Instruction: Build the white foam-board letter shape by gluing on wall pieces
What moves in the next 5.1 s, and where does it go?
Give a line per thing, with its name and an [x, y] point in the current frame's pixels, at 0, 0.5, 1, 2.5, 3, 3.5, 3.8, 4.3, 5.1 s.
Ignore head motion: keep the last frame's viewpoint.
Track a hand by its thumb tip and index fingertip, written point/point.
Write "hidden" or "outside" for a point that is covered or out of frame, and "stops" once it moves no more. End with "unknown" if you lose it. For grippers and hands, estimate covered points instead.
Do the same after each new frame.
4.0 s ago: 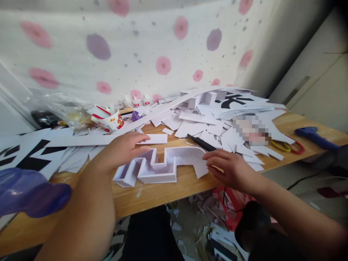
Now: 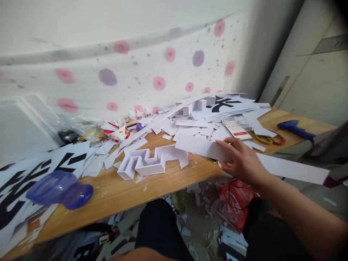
long white foam-board strip: [251, 160] [250, 165] [228, 144] [183, 146] [199, 156] [183, 166] [186, 171] [191, 171] [191, 167]
right hand: [223, 159]/[217, 142] [214, 161]/[200, 149] [208, 146]/[196, 140] [211, 167]/[191, 152] unknown

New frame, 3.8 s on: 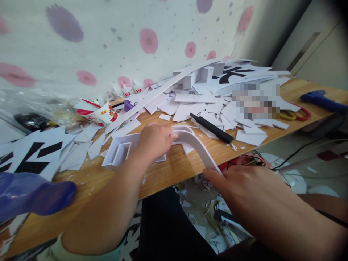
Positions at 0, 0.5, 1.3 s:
long white foam-board strip: [217, 172] [210, 168] [212, 164]
right hand: [239, 192]/[212, 182] [223, 185]/[207, 181] [226, 175]/[214, 178]

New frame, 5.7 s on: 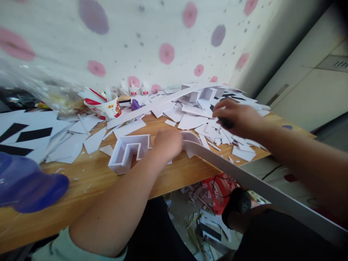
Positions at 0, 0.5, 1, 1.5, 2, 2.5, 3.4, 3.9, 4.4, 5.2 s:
long white foam-board strip: [256, 185] [249, 184] [254, 179] [277, 155] [277, 164] [315, 128] [201, 97] [196, 102] stops
small white foam-board rectangle: hidden hidden hidden hidden [186, 160] [183, 144] [174, 112] [185, 122] [189, 121] [197, 135]
black utility knife: [223, 120] [213, 129] stops
blue hot glue gun: [288, 128] [288, 128] [288, 128] [288, 128] [288, 128] [288, 128] [288, 128] hidden hidden [272, 137]
left hand: [181, 144]/[179, 147] [182, 147]/[179, 150] [175, 133]/[180, 132] [204, 135]/[199, 143] [200, 149]/[196, 146] [195, 125]/[187, 136] [174, 107]/[168, 113] [184, 117]/[178, 119] [188, 120]/[181, 120] [195, 132]/[189, 133]
right hand: [221, 121]/[214, 119] [216, 133]/[213, 132] [216, 158]/[217, 160] [238, 152]/[240, 156] [232, 162]/[231, 157] [230, 127]/[243, 135] [205, 110]/[201, 111] unknown

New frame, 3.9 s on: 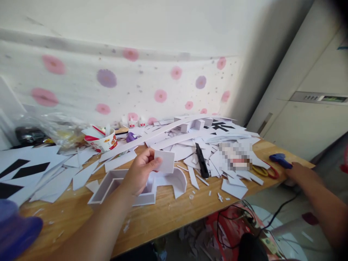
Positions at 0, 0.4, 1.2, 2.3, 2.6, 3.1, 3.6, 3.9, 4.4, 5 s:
small white foam-board rectangle: [164, 162] [167, 161] [176, 174] [176, 175] [175, 175] [172, 172] [170, 169] [168, 167] [168, 166] [172, 175]
blue hot glue gun: hidden hidden [231, 183] [227, 184] [226, 185] [226, 187] [227, 190] [226, 191] [225, 193] [252, 168]
left hand: [162, 158]/[159, 158] [164, 161]/[160, 160] [172, 172]/[169, 171] [173, 174]/[169, 173] [172, 173]/[169, 172] [170, 170]/[166, 170] [167, 167]/[165, 166] [165, 165]/[161, 165] [164, 164]/[160, 164] [169, 172]/[179, 168]

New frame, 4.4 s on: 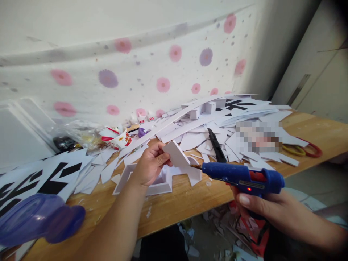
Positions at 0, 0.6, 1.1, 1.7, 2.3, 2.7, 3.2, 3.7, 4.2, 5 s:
small white foam-board rectangle: [176, 155] [183, 163] [173, 148] [178, 146] [179, 147] [179, 148] [181, 150] stops
blue hot glue gun: [245, 179] [283, 146] [259, 169] [232, 182] [233, 181] [236, 178] [246, 174] [254, 172] [252, 175] [250, 178]
left hand: [172, 154]/[169, 154] [180, 161]/[190, 156] [169, 147]/[165, 145] [175, 152]/[170, 149] [176, 153]/[172, 151] [176, 154]/[172, 152] [177, 155]/[174, 152] stops
right hand: [234, 200]/[237, 206] [261, 155]/[257, 158] [239, 184]/[234, 176] [217, 195]/[216, 195] [217, 193]/[220, 198] [219, 188]/[226, 194] [226, 183]/[230, 186] [230, 180]/[230, 179] [229, 185]/[230, 186] [227, 188]/[229, 187]

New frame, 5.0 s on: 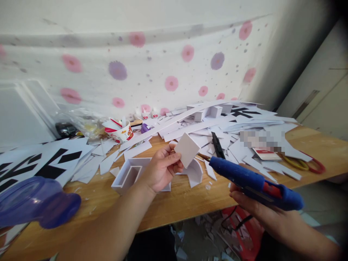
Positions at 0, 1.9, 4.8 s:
small white foam-board rectangle: [187, 150] [184, 166] [181, 167]
blue hot glue gun: [256, 186] [279, 178] hidden
left hand: [183, 155]/[179, 151] [184, 161]/[188, 160] [183, 164]/[184, 162]
right hand: [231, 193]/[233, 193] [251, 186]/[250, 181] unknown

